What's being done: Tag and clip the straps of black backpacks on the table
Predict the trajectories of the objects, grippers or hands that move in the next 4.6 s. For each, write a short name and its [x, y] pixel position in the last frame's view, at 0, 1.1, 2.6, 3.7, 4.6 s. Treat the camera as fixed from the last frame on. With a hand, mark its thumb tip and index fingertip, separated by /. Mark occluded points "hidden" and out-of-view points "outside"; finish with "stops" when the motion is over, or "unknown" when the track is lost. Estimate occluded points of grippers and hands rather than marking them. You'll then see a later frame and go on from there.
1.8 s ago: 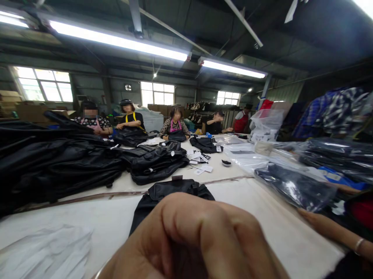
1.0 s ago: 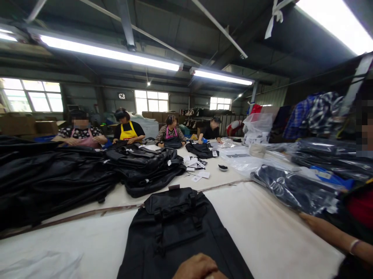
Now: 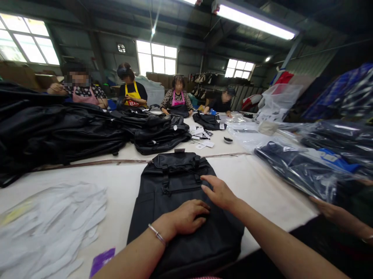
black backpack with buckled flap: [184, 205] [181, 200] [183, 194] stops
left hand: [205, 222]/[214, 215] [190, 184]/[185, 172] [196, 169]/[191, 163] [189, 176]/[183, 166] [195, 171]/[194, 166]
right hand: [204, 186]/[200, 178] [185, 160]/[185, 166] [188, 184]/[186, 191] [187, 184]/[186, 191] [189, 180]/[188, 187]

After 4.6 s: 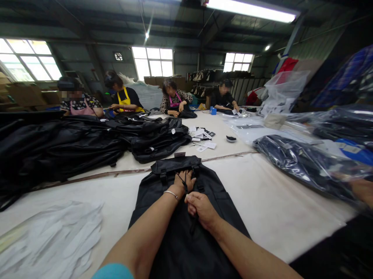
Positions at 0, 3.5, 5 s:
black backpack with buckled flap: [184, 211] [186, 211] [182, 202]
left hand: [196, 179]/[195, 173] [183, 166]/[185, 168] [175, 174]/[176, 170]
right hand: [187, 194]/[187, 201] [211, 255]/[214, 273] [182, 164]/[180, 166]

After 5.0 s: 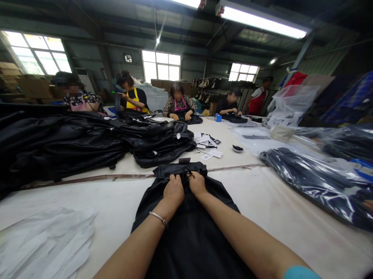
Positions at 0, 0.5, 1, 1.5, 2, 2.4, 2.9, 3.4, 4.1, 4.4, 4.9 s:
left hand: [181, 185]/[182, 179] [180, 191]/[181, 184] [170, 184]/[173, 181] [176, 186]/[175, 176] [180, 181]/[181, 184] unknown
right hand: [189, 173]/[186, 175] [179, 174]/[179, 177] [182, 176]/[181, 177] [184, 175]/[184, 178] [183, 175]/[185, 178] [189, 181]/[186, 180] [188, 182]/[184, 177] [186, 177]/[184, 172] [184, 177]/[185, 177] [183, 174]/[186, 175] [183, 179]/[183, 179]

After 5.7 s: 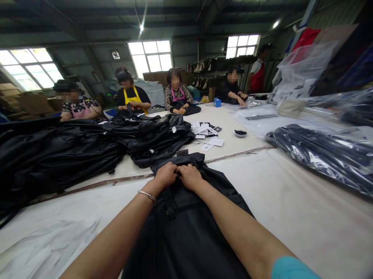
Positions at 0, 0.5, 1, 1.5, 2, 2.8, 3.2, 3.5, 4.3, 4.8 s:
left hand: [175, 175]/[176, 173] [181, 177]/[182, 163] [184, 175]/[182, 170] [187, 169]/[184, 169] [189, 163]/[184, 169] [176, 168]/[177, 170] [175, 169]/[176, 168] [154, 181]/[158, 180] [156, 176]/[158, 177] [156, 178]/[157, 178]
right hand: [180, 178]/[178, 170] [184, 176]/[182, 171] [191, 183]/[187, 179] [191, 180]/[189, 178] [189, 181]/[189, 175] [187, 180]/[189, 175] [183, 185]/[176, 174] [179, 187]/[172, 179] [170, 182]/[171, 173] [170, 181]/[172, 174]

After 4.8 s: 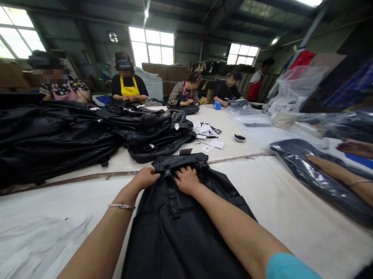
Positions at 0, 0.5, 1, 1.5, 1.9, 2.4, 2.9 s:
black backpack with buckled flap: [189, 219] [194, 215] [193, 213] stops
right hand: [173, 179]/[175, 172] [218, 160]/[215, 162] [208, 164]/[207, 163] [207, 162]/[209, 164] [206, 170]/[206, 169] [209, 163]/[209, 166] [203, 171]/[205, 164]

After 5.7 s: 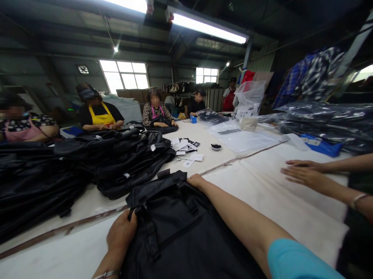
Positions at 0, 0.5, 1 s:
black backpack with buckled flap: [178, 239] [175, 233] [180, 244]
right hand: [185, 180]/[189, 182] [187, 188]/[186, 187] [189, 183]/[192, 181]

